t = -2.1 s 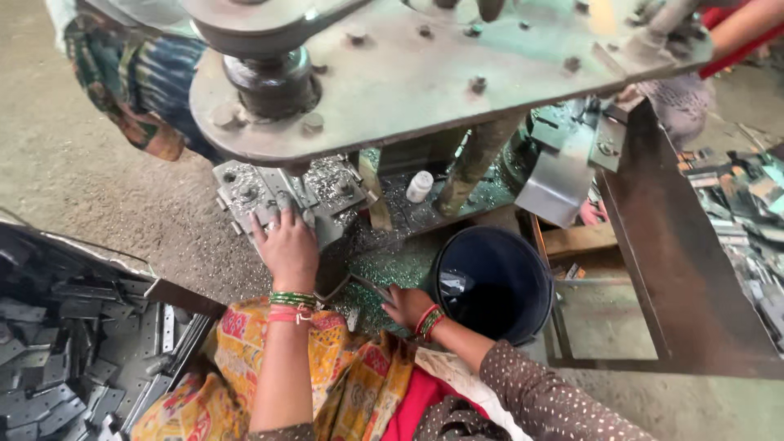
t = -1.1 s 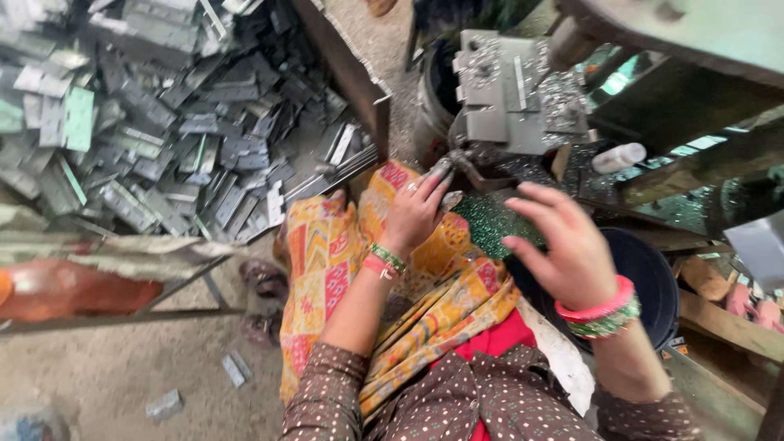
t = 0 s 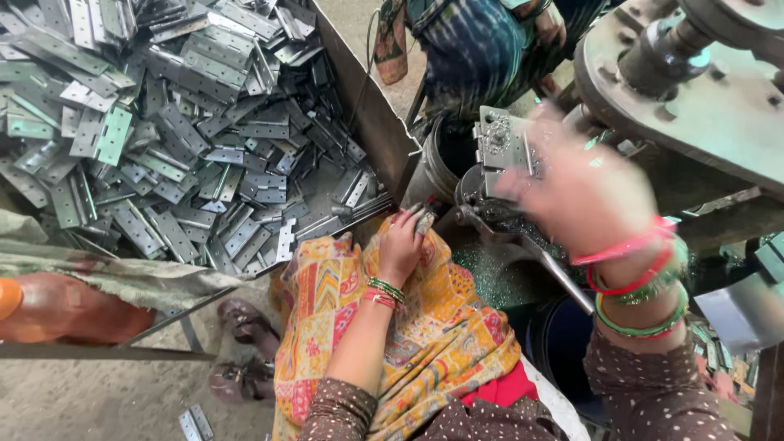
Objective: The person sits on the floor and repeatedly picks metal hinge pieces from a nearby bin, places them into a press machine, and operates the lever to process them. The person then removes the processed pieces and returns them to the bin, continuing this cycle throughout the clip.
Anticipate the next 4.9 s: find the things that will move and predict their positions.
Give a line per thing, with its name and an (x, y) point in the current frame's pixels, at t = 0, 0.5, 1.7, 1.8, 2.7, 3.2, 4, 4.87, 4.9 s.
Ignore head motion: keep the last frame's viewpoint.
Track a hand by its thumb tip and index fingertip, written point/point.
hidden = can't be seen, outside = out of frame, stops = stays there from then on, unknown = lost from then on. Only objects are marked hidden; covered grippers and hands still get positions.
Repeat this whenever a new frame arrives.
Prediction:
left hand: (420, 228)/(419, 213) (411, 198)/(407, 186) (407, 210)/(404, 204) (406, 211)/(405, 204) (408, 212)/(407, 207) (409, 213)/(410, 207) (426, 200)/(423, 168) (422, 248)/(430, 234) (426, 249)/(434, 233)
right hand: (510, 184)/(543, 137) (456, 278)/(462, 280) (413, 280)/(433, 282) (414, 279)/(433, 282) (413, 278)/(433, 282) (411, 277)/(429, 276) (406, 274)/(419, 278) (442, 291)/(449, 287) (451, 292)/(456, 287)

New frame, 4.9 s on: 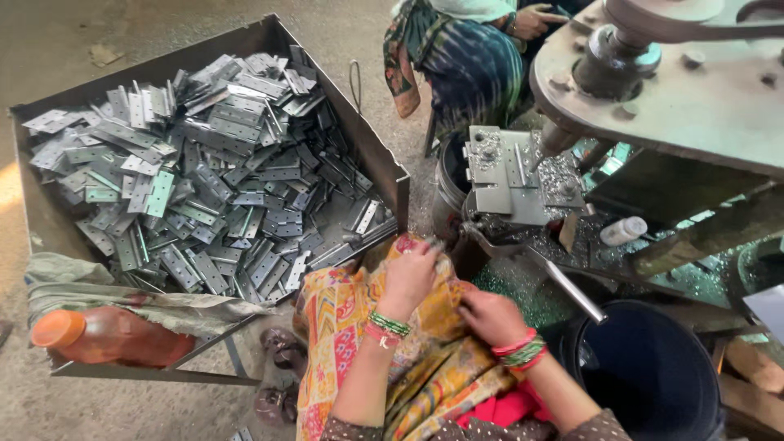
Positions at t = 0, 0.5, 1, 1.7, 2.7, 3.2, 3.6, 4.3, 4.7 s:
steel press lever handle: (571, 289) (555, 264) (538, 286) (553, 265) (546, 271) (527, 294) (537, 286) (534, 290) (540, 283)
steel hinge: (521, 165) (533, 154) (530, 144) (542, 205) (528, 182) (525, 184) (524, 171) (522, 160) (521, 161)
left hand: (430, 267)/(439, 251) (542, 193)/(526, 179) (522, 176)/(521, 164) (535, 222)/(533, 213) (527, 211)/(522, 194) (522, 214)/(518, 201) (524, 197)/(518, 193) (521, 196)/(516, 190) (518, 196)/(514, 187)
right hand: (459, 309)/(466, 303) (549, 282)/(572, 280) (536, 300)/(548, 302) (544, 282)/(561, 275) (538, 287)/(557, 286) (522, 311)/(534, 309) (533, 301)/(551, 303) (530, 302)/(548, 307) (535, 299)/(555, 302)

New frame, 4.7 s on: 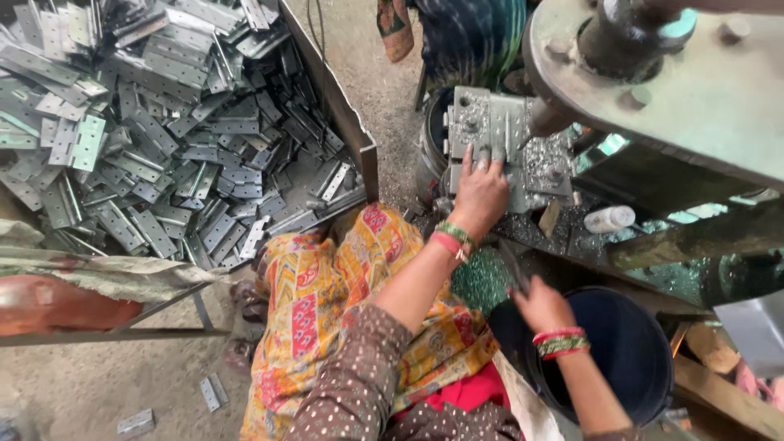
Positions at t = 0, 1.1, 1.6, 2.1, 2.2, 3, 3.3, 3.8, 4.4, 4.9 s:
steel press lever handle: (516, 271) (542, 261) hidden hidden hidden (523, 258) (520, 258) (510, 268) (511, 279) (519, 254)
steel hinge: (506, 137) (507, 113) stops
steel hinge: hidden hidden (220, 224) (278, 219) (311, 216) (505, 171) (509, 166) (510, 155) (509, 153) (505, 132)
left hand: (499, 179)/(496, 167) (226, 232)/(217, 227) (236, 215)/(232, 213) (280, 221)/(281, 224) (303, 219)/(304, 219) (486, 206)/(491, 182) (508, 194)/(503, 174) (509, 180)/(503, 159) (506, 179)/(501, 169) (501, 175)/(498, 164)
right hand: (509, 286)/(530, 289) (506, 269)/(527, 269) unknown

